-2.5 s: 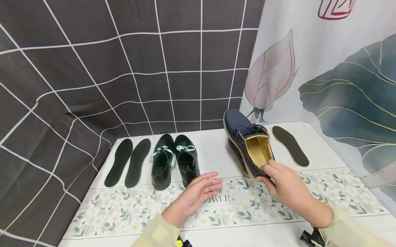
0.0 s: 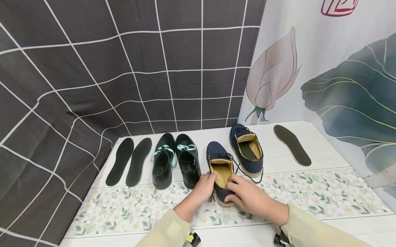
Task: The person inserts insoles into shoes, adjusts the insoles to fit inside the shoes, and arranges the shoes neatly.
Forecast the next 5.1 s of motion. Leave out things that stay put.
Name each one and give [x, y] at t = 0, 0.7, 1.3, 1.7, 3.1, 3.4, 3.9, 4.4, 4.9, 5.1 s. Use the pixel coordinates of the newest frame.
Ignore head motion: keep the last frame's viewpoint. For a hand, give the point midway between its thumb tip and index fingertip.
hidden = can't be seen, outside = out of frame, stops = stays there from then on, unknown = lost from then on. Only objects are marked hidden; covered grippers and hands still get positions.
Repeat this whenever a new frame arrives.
left hand: [217, 171] [215, 159] [212, 161] stops
right hand: [229, 199] [229, 199] [228, 199] [227, 198] [247, 174] [267, 158] [284, 151] [293, 148] [293, 151] [293, 153]

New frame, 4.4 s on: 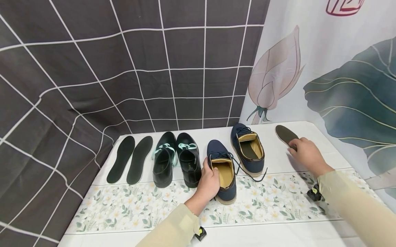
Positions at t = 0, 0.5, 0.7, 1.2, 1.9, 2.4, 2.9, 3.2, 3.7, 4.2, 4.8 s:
dark olive insole: [291, 141] [292, 143] [293, 143] [293, 149] [294, 151] [291, 150] [292, 152] [291, 153] [291, 158] [288, 164] [272, 184]
right hand: [294, 148] [295, 152] [295, 154] [297, 160] [296, 150] [292, 150] [292, 149] [294, 152] [296, 157] [290, 159] [270, 178]

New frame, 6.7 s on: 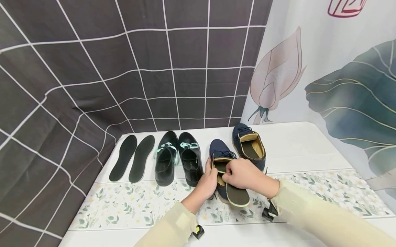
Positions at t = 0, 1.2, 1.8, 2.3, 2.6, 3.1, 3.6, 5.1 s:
dark olive insole: [231, 185] [227, 180] [226, 177] [226, 175] [225, 175] [224, 173] stops
right hand: [233, 179] [232, 201] [233, 196] [232, 188] [231, 186] [228, 178] [230, 181] [226, 185]

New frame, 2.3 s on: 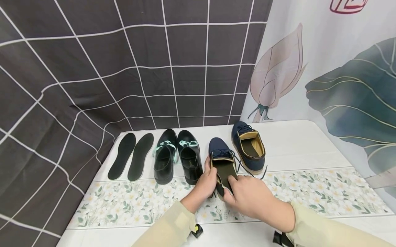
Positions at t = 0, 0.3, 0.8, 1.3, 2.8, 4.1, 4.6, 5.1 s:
navy shoe with tan lining: [222, 165] [222, 166] [222, 165] [222, 165] [222, 166] [225, 167] [228, 165] [233, 160]
dark olive insole: [225, 174] [225, 173] [223, 172] [223, 172] [224, 170] [227, 172] [231, 172] [238, 169]
right hand: [231, 186] [231, 184] [228, 177] [229, 180] [225, 184] [228, 198] [235, 200] [243, 201]

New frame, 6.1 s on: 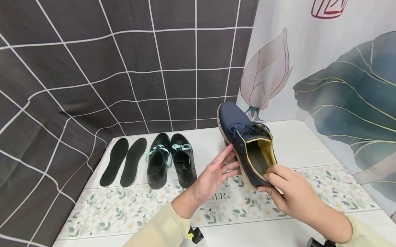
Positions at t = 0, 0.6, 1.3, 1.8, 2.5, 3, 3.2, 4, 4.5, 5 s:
navy shoe with tan lining: [249, 144] [269, 131] [271, 136] [262, 145] stops
dark olive insole: [257, 158] [275, 144] [275, 141] [264, 146] stops
left hand: [230, 152] [218, 164] [191, 178] [181, 181] [179, 183] [183, 188] [184, 190] [182, 194] [181, 196] [179, 197]
right hand: [264, 189] [282, 169] [282, 162] [271, 164] [269, 157] [252, 167] [245, 174] [218, 182] [195, 175] [186, 178]

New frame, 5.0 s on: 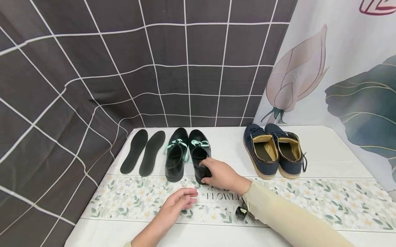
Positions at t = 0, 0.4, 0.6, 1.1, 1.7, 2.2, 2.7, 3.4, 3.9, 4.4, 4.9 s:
black shoe with mint laces: [200, 155] [201, 154] [201, 153] [208, 156] [223, 161] [225, 163] stops
left hand: [196, 194] [196, 195] [196, 195] [196, 192] [204, 184] [207, 184] [212, 174] [218, 160] stops
right hand: [203, 175] [204, 182] [204, 183] [213, 186] [226, 192] [226, 189] [226, 190] [226, 191] [227, 189] [234, 161] [236, 161]

